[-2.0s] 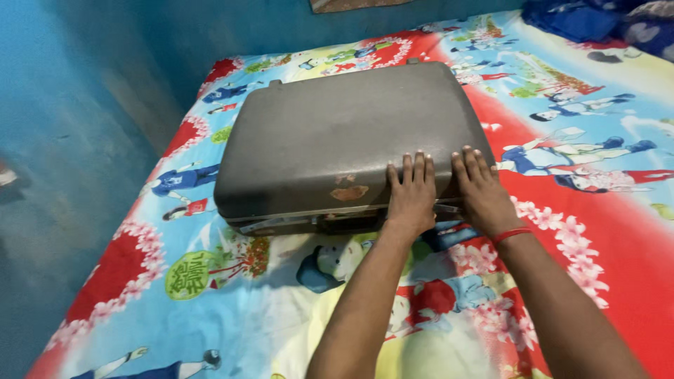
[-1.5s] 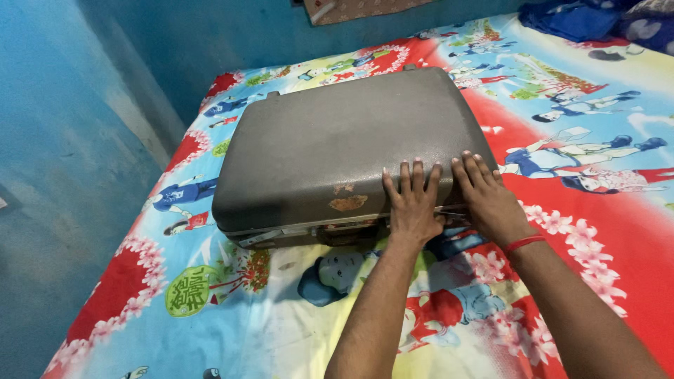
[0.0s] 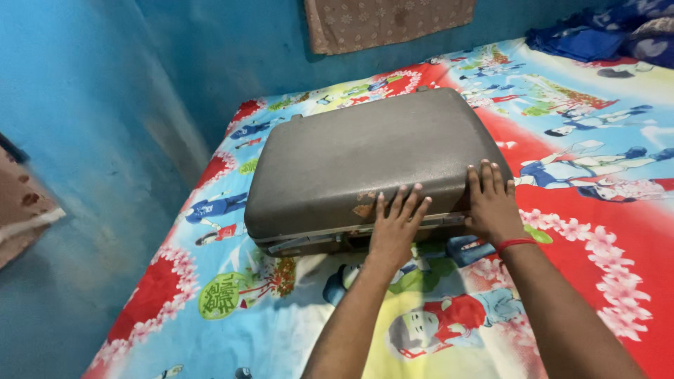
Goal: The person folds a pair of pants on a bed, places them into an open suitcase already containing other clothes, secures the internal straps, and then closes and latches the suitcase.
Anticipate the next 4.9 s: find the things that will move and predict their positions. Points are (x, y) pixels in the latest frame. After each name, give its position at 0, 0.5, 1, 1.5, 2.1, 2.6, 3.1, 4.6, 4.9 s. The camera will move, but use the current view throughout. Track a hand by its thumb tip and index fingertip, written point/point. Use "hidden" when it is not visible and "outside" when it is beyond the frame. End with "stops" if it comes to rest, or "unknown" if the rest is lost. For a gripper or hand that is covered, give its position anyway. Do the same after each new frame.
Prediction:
gray hard-shell suitcase: (376, 168) (370, 171) (366, 169) (353, 167) (342, 166) (351, 166) (364, 168) (369, 207) (369, 207)
left hand: (404, 238)/(428, 197) (358, 238)/(362, 186) (304, 251)/(303, 201) (280, 252)/(271, 205) (285, 244)/(269, 201) (286, 247)/(276, 208) (277, 238)/(268, 203) (380, 249)/(362, 227) (291, 261)/(342, 231)
right hand: (469, 218)/(473, 167) (413, 221)/(418, 172) (350, 234)/(343, 183) (307, 238)/(288, 197) (302, 225)/(284, 198) (305, 228)/(285, 200) (327, 232)/(296, 211) (455, 270)/(492, 215) (583, 236)/(502, 220)

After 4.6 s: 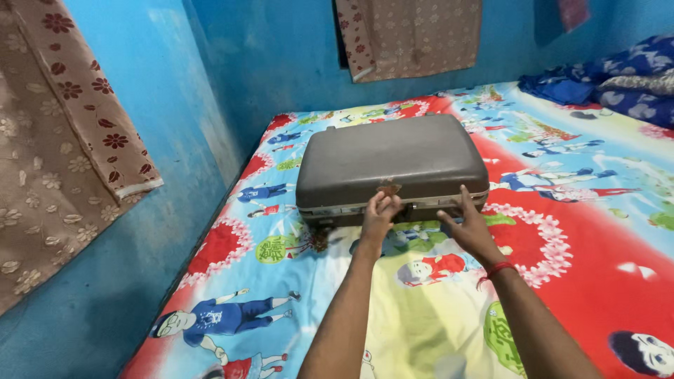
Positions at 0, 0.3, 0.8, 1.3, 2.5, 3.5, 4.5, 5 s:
left hand: (395, 200)/(383, 195) (341, 204)/(370, 194) (355, 228)/(379, 221) (407, 237)/(381, 219) (401, 187)/(398, 221) (399, 207)/(396, 248) stops
right hand: (440, 214)/(464, 185) (507, 189)/(470, 189) (505, 223)/(465, 223) (446, 225)/(449, 222) (452, 180)/(430, 212) (441, 205)/(439, 249) (443, 202)/(440, 246) (443, 200)/(442, 245)

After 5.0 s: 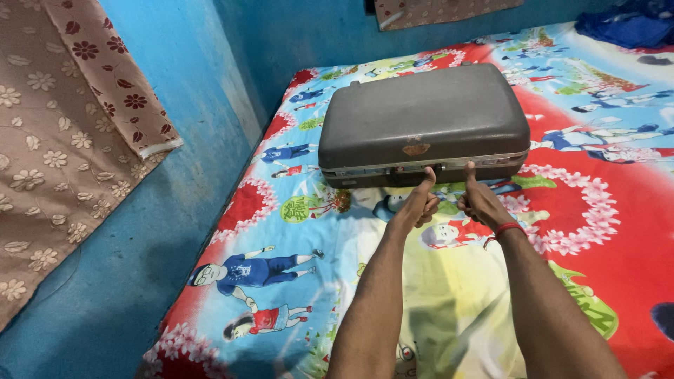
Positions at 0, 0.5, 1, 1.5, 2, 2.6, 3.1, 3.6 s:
right hand: (473, 160)/(469, 208) (473, 160)/(468, 208) (472, 157)/(468, 207) (467, 161)/(464, 209) (466, 160)/(464, 208) (465, 159)/(462, 207) (465, 159)/(464, 207) (458, 161)/(458, 197)

